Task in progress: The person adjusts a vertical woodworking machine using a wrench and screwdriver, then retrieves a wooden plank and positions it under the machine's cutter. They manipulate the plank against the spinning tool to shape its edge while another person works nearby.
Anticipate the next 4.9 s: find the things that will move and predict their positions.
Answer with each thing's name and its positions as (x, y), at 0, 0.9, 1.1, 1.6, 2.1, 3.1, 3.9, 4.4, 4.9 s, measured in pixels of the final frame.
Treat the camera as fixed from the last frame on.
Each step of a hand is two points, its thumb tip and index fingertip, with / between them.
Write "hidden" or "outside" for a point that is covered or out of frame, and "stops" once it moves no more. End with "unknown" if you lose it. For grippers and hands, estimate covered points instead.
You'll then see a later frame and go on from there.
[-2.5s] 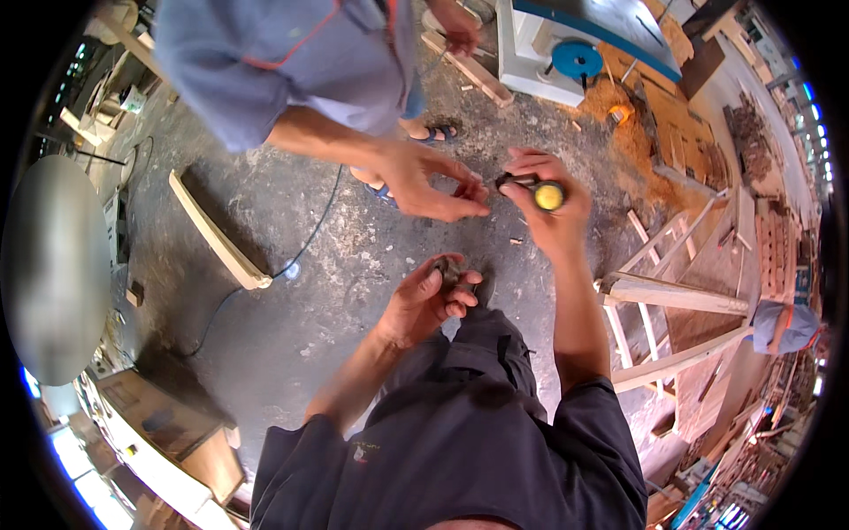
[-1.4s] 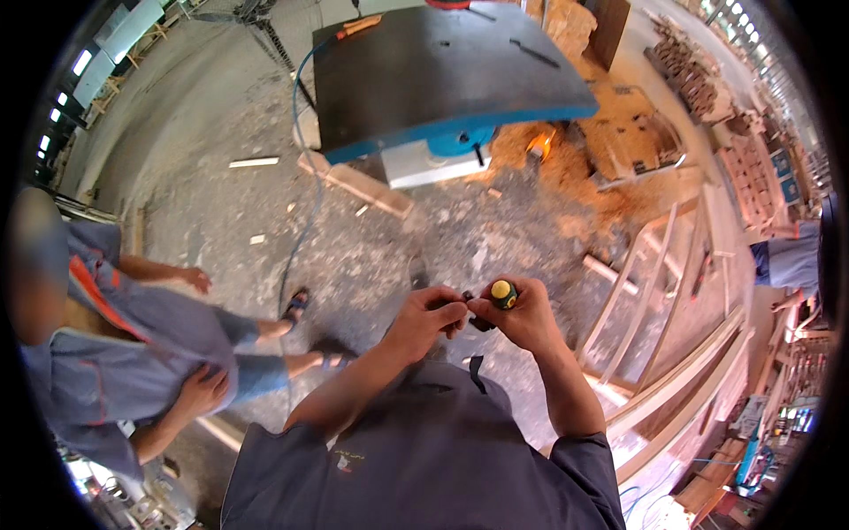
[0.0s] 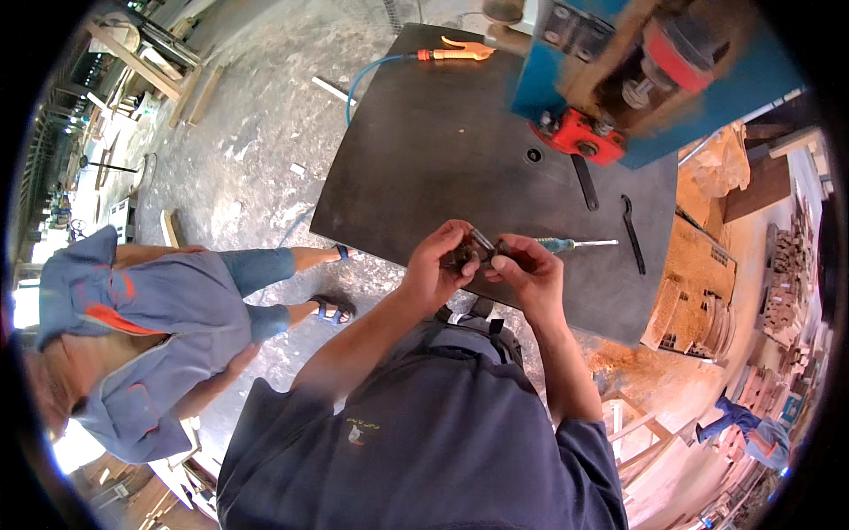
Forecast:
round metal collet nut: (462, 256) (437, 243) (435, 233) (455, 251) (438, 270) (430, 275) (458, 301) (480, 300) (459, 299)
dark metal collet with cutter bit: (494, 250) (470, 268) (476, 260) (484, 252) (471, 285) (462, 285) (491, 299) (508, 296) (489, 300)
left hand: (455, 232)/(467, 232) (451, 250)/(450, 243) (447, 239)/(448, 236) (452, 226)/(465, 225) (431, 263)/(453, 258) (441, 301)/(438, 254) (471, 319)/(455, 291) (486, 318)/(477, 293) (454, 227)/(475, 274)
right hand: (496, 260)/(499, 242) (470, 276)/(476, 264) (473, 262)/(475, 254) (477, 250)/(481, 241) (466, 286)/(462, 277) (458, 284)/(456, 273) (475, 301)/(478, 287) (490, 302)/(491, 292) (484, 296)/(484, 278)

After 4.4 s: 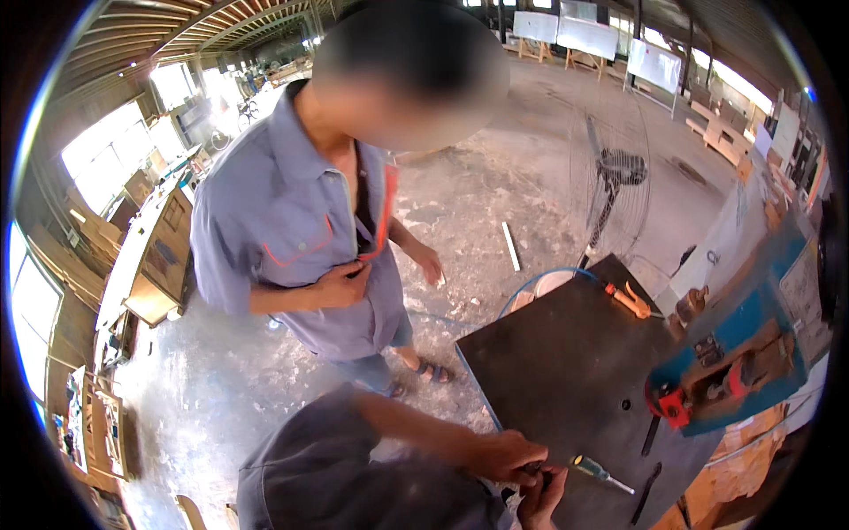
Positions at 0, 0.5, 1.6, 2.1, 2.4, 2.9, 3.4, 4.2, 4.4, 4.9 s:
round metal collet nut: (529, 470) (532, 458) (553, 442) (585, 437) (625, 397) hidden hidden hidden hidden hidden
dark metal collet with cutter bit: (545, 480) (550, 469) (552, 450) (585, 437) (625, 397) hidden hidden hidden hidden hidden
left hand: (530, 482)/(535, 463) (562, 413)/(550, 449) (548, 441)/(563, 440) (580, 450)/(593, 435) (628, 413)/(630, 398) (630, 392)/(630, 375) (629, 376)/(625, 369) (573, 374)/(592, 365) (585, 381)/(599, 365) (628, 397)/(631, 378)
right hand: (531, 477)/(535, 471) (555, 464)/(555, 455) (569, 437)/(576, 422) (592, 450)/(594, 441) (620, 440)/(621, 431) (640, 392)/(638, 375) (635, 401)/(626, 383) (638, 384)/(630, 365) (640, 386)/(632, 367) (642, 393)/(635, 374)

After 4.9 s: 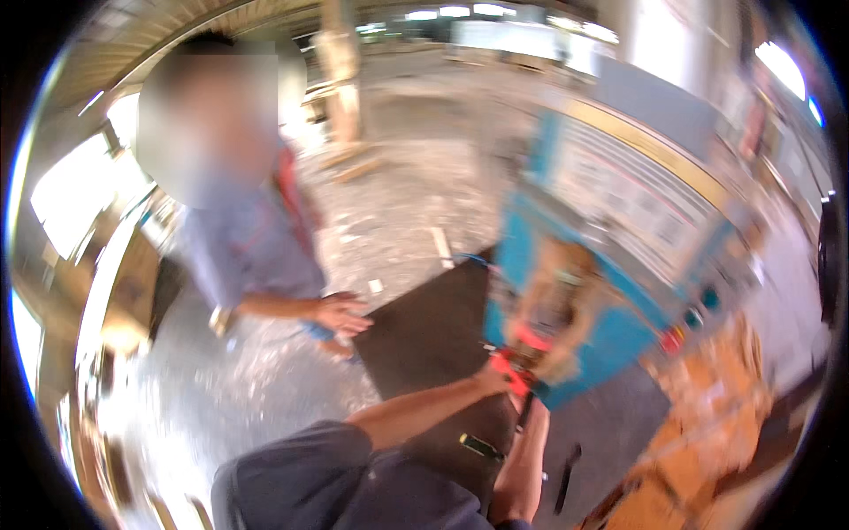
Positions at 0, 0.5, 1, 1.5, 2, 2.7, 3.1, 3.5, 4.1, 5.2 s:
left hand: (529, 381)/(533, 362) (547, 374)/(541, 358) (549, 376)/(544, 353) (549, 374)/(543, 353) (548, 381)/(545, 354) (522, 384)/(526, 353) (503, 370)/(510, 343) (497, 360)/(506, 337) (494, 349)/(503, 332) (538, 353)/(546, 342)
right hand: (548, 377)/(541, 359) (548, 372)/(540, 355) (542, 364)/(534, 349) (544, 362)/(536, 348) (543, 358)/(535, 345) (543, 372)/(534, 356) (536, 362)/(528, 344) (542, 362)/(529, 345) (535, 368)/(529, 346) (559, 493)/(562, 491)

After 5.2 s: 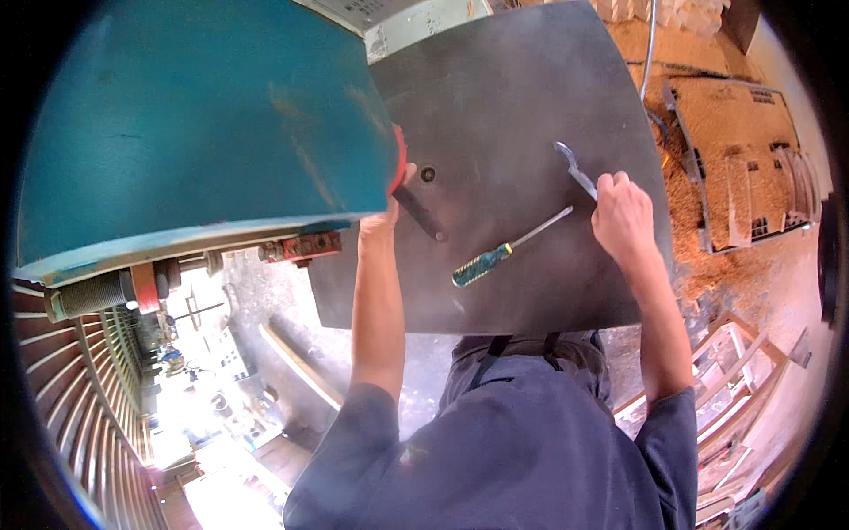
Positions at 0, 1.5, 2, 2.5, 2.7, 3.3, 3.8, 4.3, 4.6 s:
black hook wrench: (589, 187) (469, 170) (448, 156) (433, 155) (432, 148) (434, 124) (425, 123) (443, 115) (443, 160)
left hand: (379, 152)/(381, 131) (408, 165)/(398, 132) (415, 161)/(403, 124) (408, 173)/(390, 136) (409, 161)/(392, 136) (382, 137)/(369, 115) (385, 147)/(376, 126) (408, 142)/(394, 126) (419, 191)/(409, 177)
right hand: (610, 201)/(610, 196) (454, 174)/(462, 161) (506, 92)/(492, 100) (480, 74)/(479, 77) (459, 70)/(465, 70) (464, 50)/(469, 60) (437, 46)/(441, 51) (432, 56)/(446, 68) (463, 166)/(469, 162)

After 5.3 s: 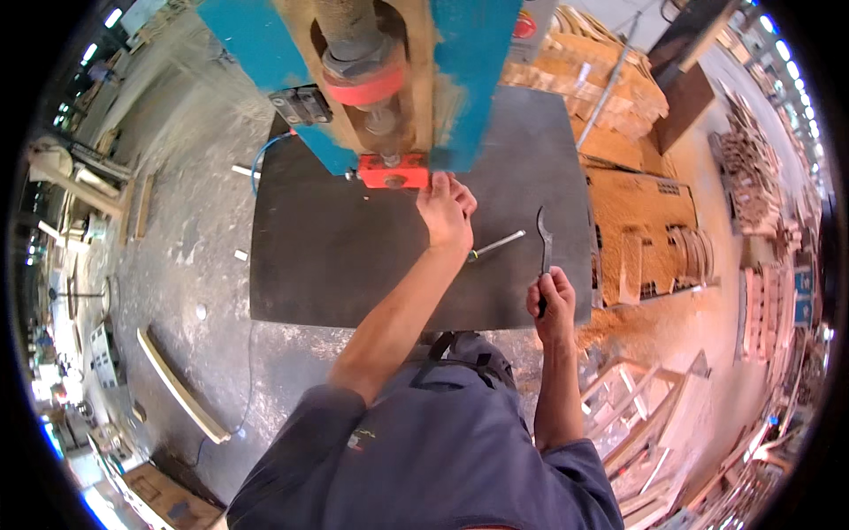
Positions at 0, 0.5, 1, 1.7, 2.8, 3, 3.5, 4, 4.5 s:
black hook wrench: (545, 258) (562, 275) (577, 221) (595, 243) (601, 211) (619, 188) outside outside (496, 17)
flat metal forked wrench: (444, 185) (449, 193) (502, 230) (554, 48) (471, 26) (475, 28) (484, 32) (481, 38) (487, 13)
left hand: (442, 163)/(448, 174) (459, 183)/(465, 197) (521, 244)/(532, 244) (589, 53)/(575, 37) (509, 11)/(503, 5) (505, 8)/(502, 5) (521, 12)/(524, 7) (531, 9)/(534, 1) (592, 219)/(596, 209)
right hand: (544, 269)/(543, 276) (561, 283)/(558, 282) (590, 244)/(580, 239) (607, 248)/(602, 255) (619, 211)/(620, 216) (634, 183)/(632, 181) outside outside (565, 68)/(562, 70)

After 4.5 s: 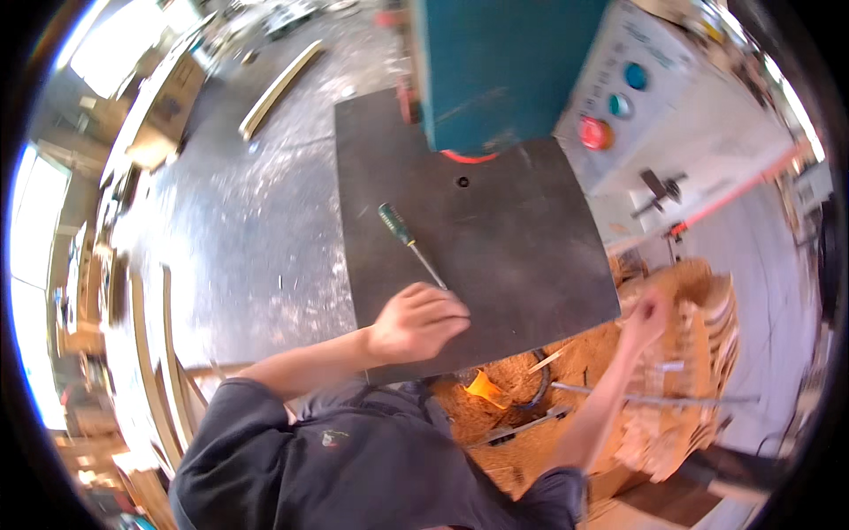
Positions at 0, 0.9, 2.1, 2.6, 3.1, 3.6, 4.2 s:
green and yellow screwdriver: (409, 240) (243, 278) (180, 183) (140, 199) (128, 200) (124, 168) (125, 146)
left hand: (452, 326)/(462, 324) (266, 294)/(265, 283) (184, 188)/(188, 188) (147, 208)/(149, 208) (135, 208)/(136, 214) (130, 174)/(130, 171) (129, 149)/(129, 147)
right hand: (647, 297)/(643, 294) (288, 303)/(292, 298) (188, 193)/(193, 190) (191, 173)/(193, 170) (168, 157)/(169, 154) (183, 146)/(186, 146) (182, 146)/(182, 147)

